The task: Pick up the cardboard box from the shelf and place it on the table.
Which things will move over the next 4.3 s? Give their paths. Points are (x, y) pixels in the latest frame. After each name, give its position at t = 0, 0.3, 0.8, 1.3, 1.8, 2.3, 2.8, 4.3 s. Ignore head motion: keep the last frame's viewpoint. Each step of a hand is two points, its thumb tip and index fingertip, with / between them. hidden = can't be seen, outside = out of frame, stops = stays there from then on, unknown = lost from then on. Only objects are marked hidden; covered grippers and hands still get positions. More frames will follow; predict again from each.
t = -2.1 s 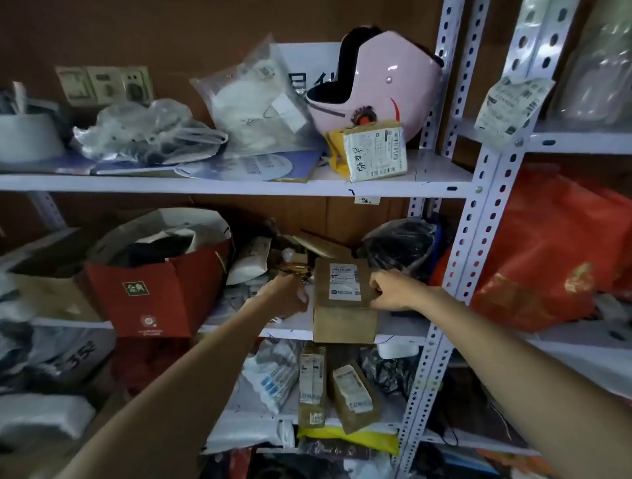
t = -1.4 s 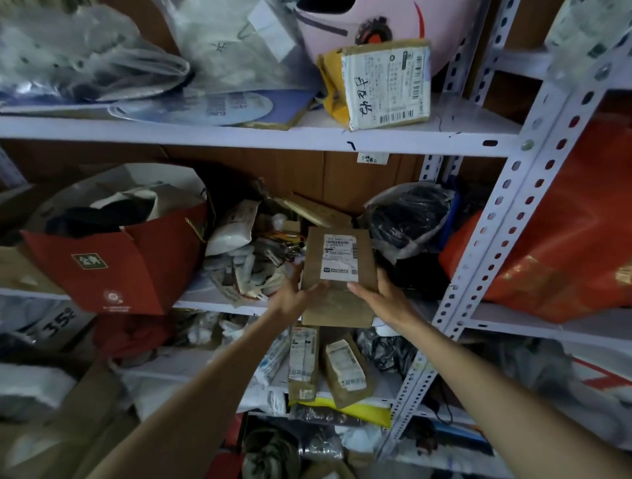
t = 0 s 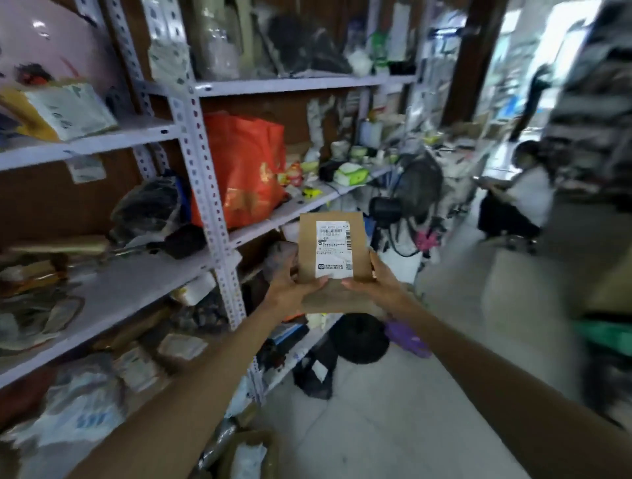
brown cardboard box with white shipping label: (335, 260) (560, 316) outside hidden hidden hidden hidden hidden
left hand: (332, 281)/(310, 253) (549, 345)/(526, 292) outside unknown
right hand: (340, 285)/(360, 249) (565, 351)/(590, 321) outside unknown

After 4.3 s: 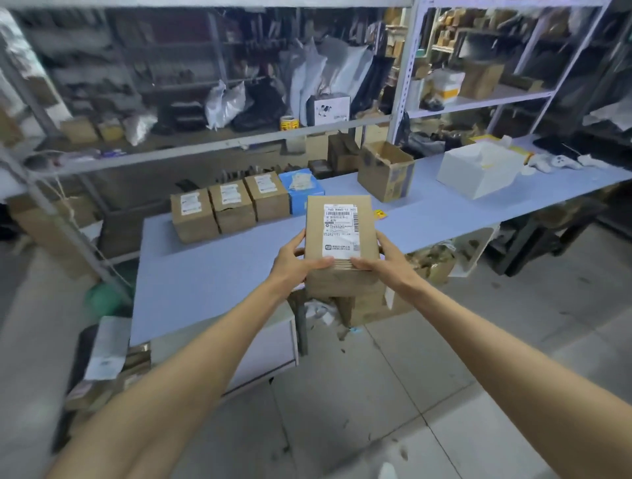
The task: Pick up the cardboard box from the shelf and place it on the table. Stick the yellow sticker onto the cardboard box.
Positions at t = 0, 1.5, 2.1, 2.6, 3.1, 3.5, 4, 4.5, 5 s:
brown cardboard box with white shipping label: (341, 243) (301, 213) (317, 213) (325, 211) (327, 214) stops
yellow and red fragile sticker: (380, 214) (380, 214) (380, 214) (380, 214) (380, 214) (374, 214) (356, 208) (327, 198) (324, 198)
left hand: (339, 257)/(313, 227) (304, 223)/(283, 214) (320, 217)/(299, 210) (323, 213)/(307, 213) (324, 213)/(307, 211) (323, 213)/(306, 211) (323, 215)/(304, 206) (324, 192)/(323, 190) (320, 194)/(318, 194)
right hand: (350, 258)/(357, 232) (310, 218)/(309, 206) (329, 220)/(328, 206) (335, 207)/(333, 199) (341, 206)/(338, 204) (380, 218)/(380, 213) (360, 205)/(355, 201) (329, 194)/(328, 188) (325, 191)/(324, 187)

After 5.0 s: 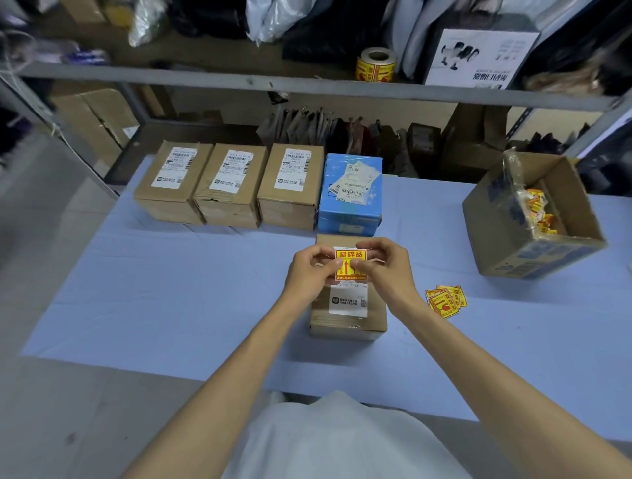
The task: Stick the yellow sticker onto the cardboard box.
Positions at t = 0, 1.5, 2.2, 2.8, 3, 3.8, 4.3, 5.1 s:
yellow and red fragile sticker: (351, 265) (345, 257) (341, 256) (341, 257) (339, 255) (342, 257) (345, 258) (344, 250)
left hand: (340, 259)/(338, 258) (332, 258)/(337, 264) (336, 255)/(338, 259) (335, 256)/(339, 257) (334, 255)/(338, 257) (337, 251)/(342, 254) (338, 251)/(341, 254) (331, 250)/(325, 257)
right hand: (352, 261)/(358, 247) (346, 257)/(351, 251) (346, 255)/(340, 256) (349, 254)/(339, 254) (346, 253)/(337, 252) (340, 247)/(340, 251) (349, 244)/(343, 251) (352, 246)/(341, 234)

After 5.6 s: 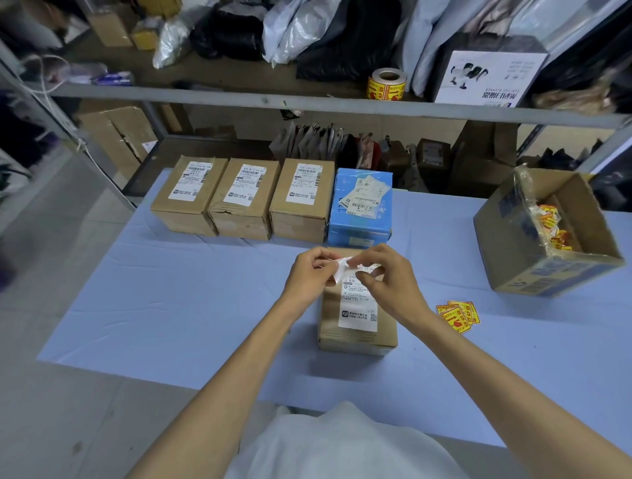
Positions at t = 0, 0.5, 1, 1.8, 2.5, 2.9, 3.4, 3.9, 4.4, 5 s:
yellow and red fragile sticker: (354, 268) (346, 279) (344, 274) (355, 270) (355, 275) (355, 267) (355, 266) (361, 279) (371, 298) (372, 307)
left hand: (334, 265)/(340, 260) (345, 266)/(352, 267) (340, 264)/(348, 262) (316, 256)/(326, 262) (343, 262)/(344, 268) (349, 261)/(345, 260) (346, 262)/(342, 264) (350, 275)/(346, 276) (360, 294)/(341, 282) (361, 303)/(344, 294)
right hand: (360, 276)/(346, 263) (350, 271)/(351, 263) (353, 262)/(356, 265) (361, 268)/(368, 263) (359, 271)/(364, 265) (358, 268)/(373, 245) (367, 263)/(369, 269) (372, 276)/(376, 281) (381, 296)/(393, 283) (382, 309)/(395, 302)

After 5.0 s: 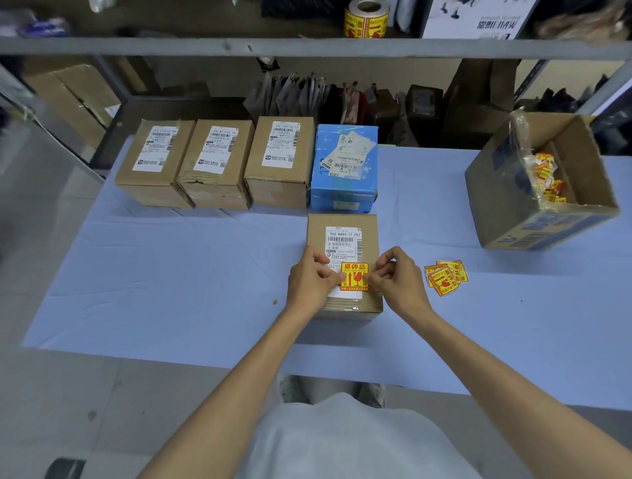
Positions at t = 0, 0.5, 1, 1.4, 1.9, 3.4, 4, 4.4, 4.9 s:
white sticker backing paper: hidden hidden hidden hidden hidden (346, 214) (386, 205) (488, 181) hidden
left hand: (345, 271)/(327, 263) (346, 275)/(329, 265) (347, 285)/(344, 268) (349, 273)/(346, 268) (344, 287)/(345, 278) (347, 219)/(343, 212) (388, 203)/(383, 200) (487, 178)/(490, 173) (570, 130)/(581, 118)
right hand: (367, 276)/(380, 268) (363, 276)/(376, 272) (360, 279)/(360, 265) (354, 272)/(366, 271) (358, 279)/(360, 266) (351, 210)/(350, 218) (388, 204)/(385, 200) (492, 172)/(491, 175) (631, 137)/(603, 130)

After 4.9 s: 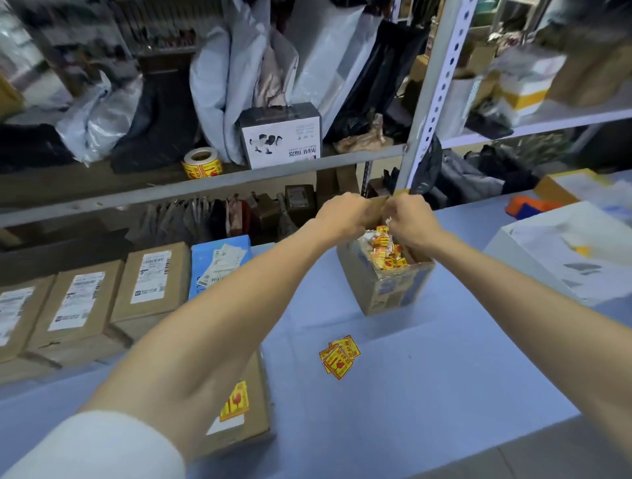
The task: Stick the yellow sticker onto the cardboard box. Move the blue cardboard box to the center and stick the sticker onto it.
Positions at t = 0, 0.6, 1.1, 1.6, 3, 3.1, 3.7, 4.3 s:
brown cardboard box with white shipping label: (229, 403) (229, 403) (224, 390) (229, 383) (297, 252) stops
yellow and red fragile sticker: (234, 401) (234, 401) (233, 400) (236, 396) (305, 250) stops
blue cardboard box: (219, 265) (219, 265) (219, 265) (219, 265) (219, 265) (219, 265) (229, 273) (238, 288)
left hand: (359, 223)/(365, 211) (267, 285)/(271, 272) (225, 395)/(180, 355) (219, 398)/(195, 369) (287, 259)/(270, 237) (288, 260)/(271, 239) (239, 265)/(229, 247) (229, 309)/(205, 292)
right hand: (400, 218)/(385, 215) (301, 274)/(293, 267) (235, 379)/(252, 347) (232, 391)/(256, 353) (307, 255)/(315, 234) (306, 256)/(312, 236) (288, 246)/(292, 227) (245, 306)/(260, 279)

